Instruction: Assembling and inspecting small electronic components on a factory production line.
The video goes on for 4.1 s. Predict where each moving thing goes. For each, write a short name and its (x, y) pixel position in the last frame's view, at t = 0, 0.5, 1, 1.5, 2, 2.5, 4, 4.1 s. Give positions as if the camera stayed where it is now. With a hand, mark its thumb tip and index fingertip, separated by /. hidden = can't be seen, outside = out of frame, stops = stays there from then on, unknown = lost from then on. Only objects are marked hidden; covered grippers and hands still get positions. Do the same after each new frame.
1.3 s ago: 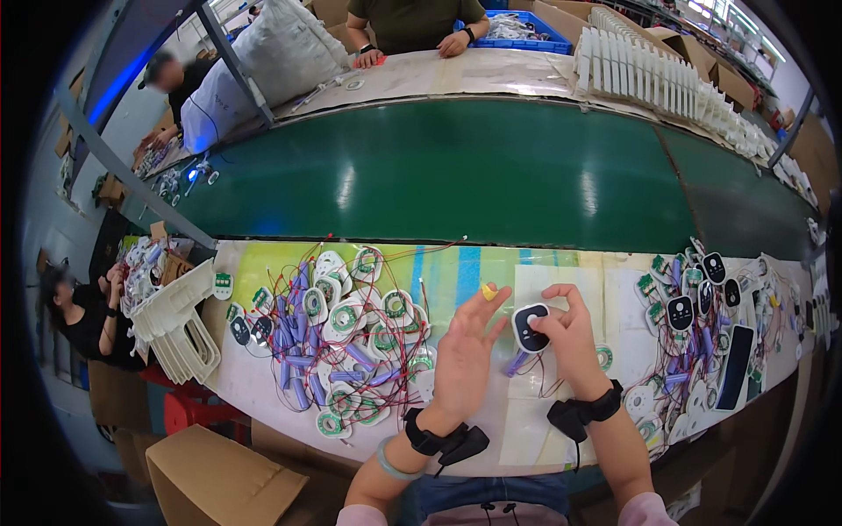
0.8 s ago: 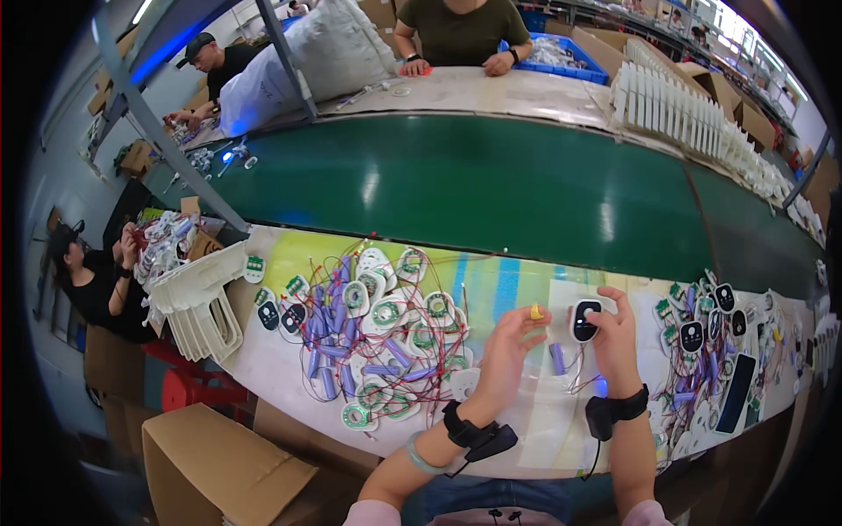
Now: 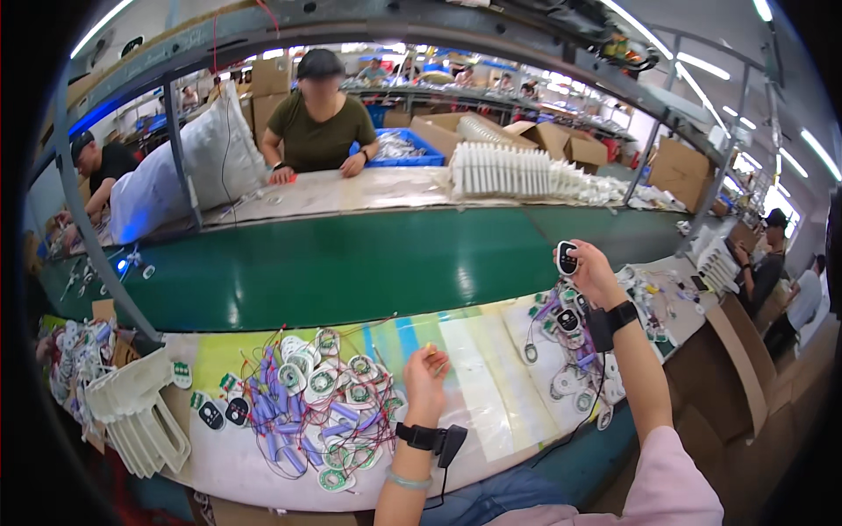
black oval control panel with wired purple battery: (567, 258) (631, 235) (595, 277) (563, 311) stops
black oval control panel with white rim: (237, 410) (237, 410) (237, 410) (234, 415) (232, 418) (309, 374) (474, 383) (480, 387)
white round housing with red wires: hidden hidden hidden hidden (464, 372) (516, 389) (593, 287) (558, 300)
left hand: (424, 350)/(433, 350) (421, 349)/(429, 348) (472, 363)/(470, 366) (240, 399)/(228, 393) (234, 413)/(215, 412) (304, 378)/(288, 365) (502, 376)/(497, 371) (507, 379)/(503, 374)
right hand: (571, 253)/(569, 243) (634, 226)/(629, 224) (563, 309)/(569, 284) (405, 409)/(397, 384) (454, 359)/(460, 356) (501, 387)/(505, 386) (555, 274)/(549, 274) (540, 277)/(535, 278)

